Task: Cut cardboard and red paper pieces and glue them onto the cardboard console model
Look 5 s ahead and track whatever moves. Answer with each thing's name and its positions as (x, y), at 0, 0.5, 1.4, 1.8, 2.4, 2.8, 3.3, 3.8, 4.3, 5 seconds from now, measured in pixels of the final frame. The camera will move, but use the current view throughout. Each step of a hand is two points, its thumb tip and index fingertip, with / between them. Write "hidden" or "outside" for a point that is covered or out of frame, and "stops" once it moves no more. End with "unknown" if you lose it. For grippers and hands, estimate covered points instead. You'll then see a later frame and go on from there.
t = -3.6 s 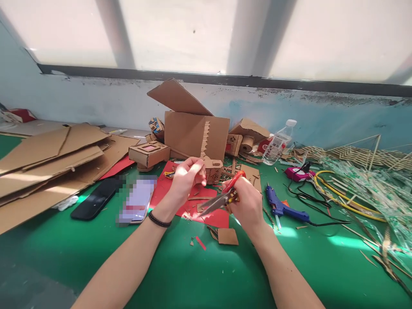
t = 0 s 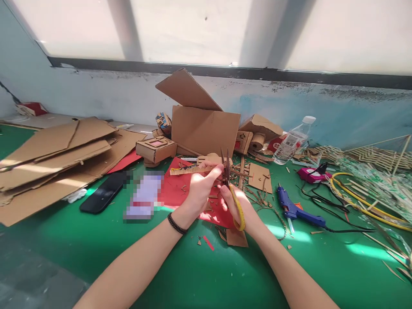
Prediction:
scissors with red and yellow handles: (229, 184) (229, 183) (250, 176) (239, 188) stops
zigzag cardboard strip: (190, 170) (190, 170) (193, 169) (202, 170) (219, 177) (228, 166) (222, 188) (230, 175) (228, 175) (229, 185)
left hand: (223, 166)/(220, 169) (224, 165)/(220, 170) (227, 167)/(226, 173) (232, 173)/(233, 175) (232, 187)/(238, 189) (204, 165)/(199, 147) (209, 170)/(204, 155) (203, 154)/(196, 148) (205, 154)/(197, 143) (210, 158)/(202, 147)
right hand: (219, 186)/(222, 199) (219, 186)/(224, 199) (247, 182)/(251, 188) (250, 176)/(252, 183) (234, 182)/(231, 182) (247, 173)/(243, 172) (235, 183)/(236, 182) (251, 171)/(253, 167) (247, 170)/(252, 167) (240, 175)/(245, 172)

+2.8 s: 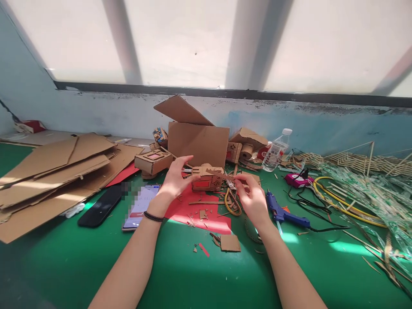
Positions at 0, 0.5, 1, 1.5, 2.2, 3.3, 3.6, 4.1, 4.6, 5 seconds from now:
scissors with red and yellow handles: (232, 195) (232, 195) (232, 195) (232, 195) (232, 195) (232, 195) (232, 195) (237, 186) (228, 181) (210, 188)
zigzag cardboard strip: (220, 175) (216, 196) (223, 183) (221, 183) (222, 192) (231, 173) (218, 167) (206, 164) (204, 163) (192, 156)
cardboard console model with red screen: (208, 178) (207, 177) (205, 169) (208, 172) (211, 174) (201, 169) stops
left hand: (198, 175)/(194, 159) (203, 180)/(199, 165) (197, 165)/(192, 160) (199, 165)/(192, 155) (203, 168)/(197, 159) (222, 186)/(223, 179) (219, 181)/(218, 184) (211, 173)/(209, 174) (210, 172)/(204, 169) (200, 166)/(195, 164)
right hand: (237, 181)/(234, 180) (227, 190)/(228, 190) (240, 178)/(243, 175) (236, 178)/(242, 175) (231, 182)/(236, 180) (229, 178)/(235, 178) (230, 190)/(235, 192) (240, 192)/(242, 191) (228, 194)/(227, 190) (209, 206)/(213, 202)

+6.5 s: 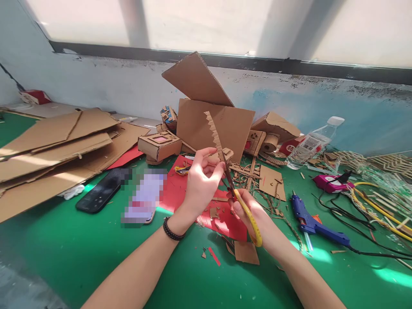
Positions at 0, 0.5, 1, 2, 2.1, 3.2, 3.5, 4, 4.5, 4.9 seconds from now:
left hand: (222, 164)/(216, 153) (224, 165)/(217, 153) (225, 164)/(217, 153) (229, 169)/(223, 165) (229, 169)/(224, 168) (231, 169)/(229, 172) (234, 173)/(231, 172) (232, 168)/(231, 171) (232, 167)/(232, 170) (227, 163)/(224, 169)
right hand: (229, 199)/(230, 202) (230, 198)/(227, 202) (230, 200)/(227, 203) (229, 199)/(232, 197) (229, 199)/(233, 197) (233, 198)/(241, 188) (232, 199)/(241, 188) (233, 199)/(239, 192) (234, 198)/(239, 197) (232, 199)/(237, 198)

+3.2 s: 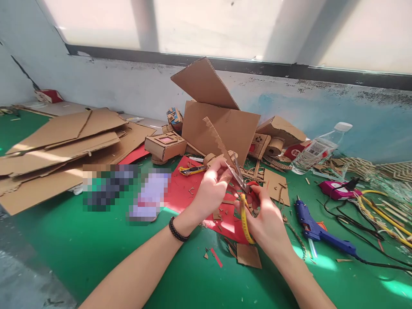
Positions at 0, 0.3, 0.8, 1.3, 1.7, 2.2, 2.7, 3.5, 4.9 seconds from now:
zigzag cardboard strip: (218, 141) (220, 141) (221, 140) (222, 141) (222, 142) (227, 142) (224, 143) (236, 151) (239, 157)
right hand: (237, 200)/(245, 191) (236, 200)/(245, 190) (237, 201)/(243, 194) (237, 200)/(243, 199) (235, 201)/(241, 200) (237, 200)/(241, 202) (234, 201)/(240, 203) (235, 201)/(238, 201) (235, 201)/(241, 202)

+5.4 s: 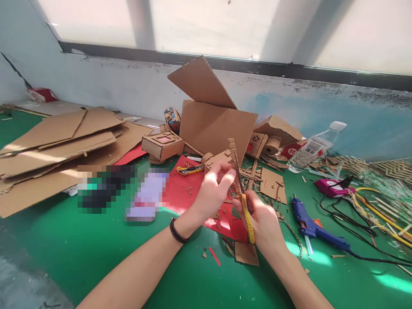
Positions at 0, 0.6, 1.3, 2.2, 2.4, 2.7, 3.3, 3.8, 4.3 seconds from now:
zigzag cardboard strip: (234, 157) (231, 160) (228, 159) (232, 163) (229, 166) (228, 166) (232, 167) (235, 172) (237, 180)
left hand: (235, 170)/(233, 175) (234, 167)/(229, 173) (230, 165)/(225, 171) (231, 167)/(229, 171) (229, 164)/(226, 170) (229, 165)/(226, 171) (233, 169)/(230, 175) (238, 173)/(234, 178) (242, 176)/(237, 182)
right hand: (231, 200)/(238, 206) (227, 204)/(234, 206) (229, 207)/(229, 204) (233, 202)/(234, 207) (230, 205)/(233, 207) (228, 203)/(232, 208) (230, 201)/(236, 210) (233, 198)/(236, 207) (236, 195)/(236, 205)

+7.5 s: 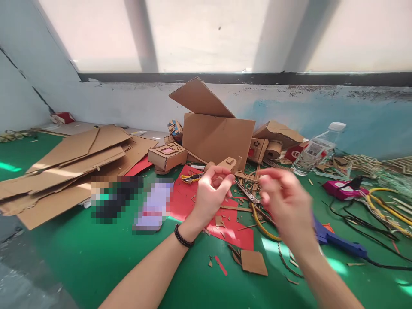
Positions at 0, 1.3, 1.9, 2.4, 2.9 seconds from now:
zigzag cardboard strip: (245, 176) (261, 191) (239, 190) stops
cardboard console model with red screen: (222, 167) (222, 174) (233, 176) stops
left hand: (234, 176)/(229, 177) (220, 176)/(210, 154) (225, 171)/(218, 161) (226, 172)/(212, 157) (235, 184)/(214, 157)
right hand: (253, 182)/(252, 177) (272, 183)/(292, 170) (258, 186)/(259, 184) (252, 187)/(255, 185) (251, 188)/(254, 185)

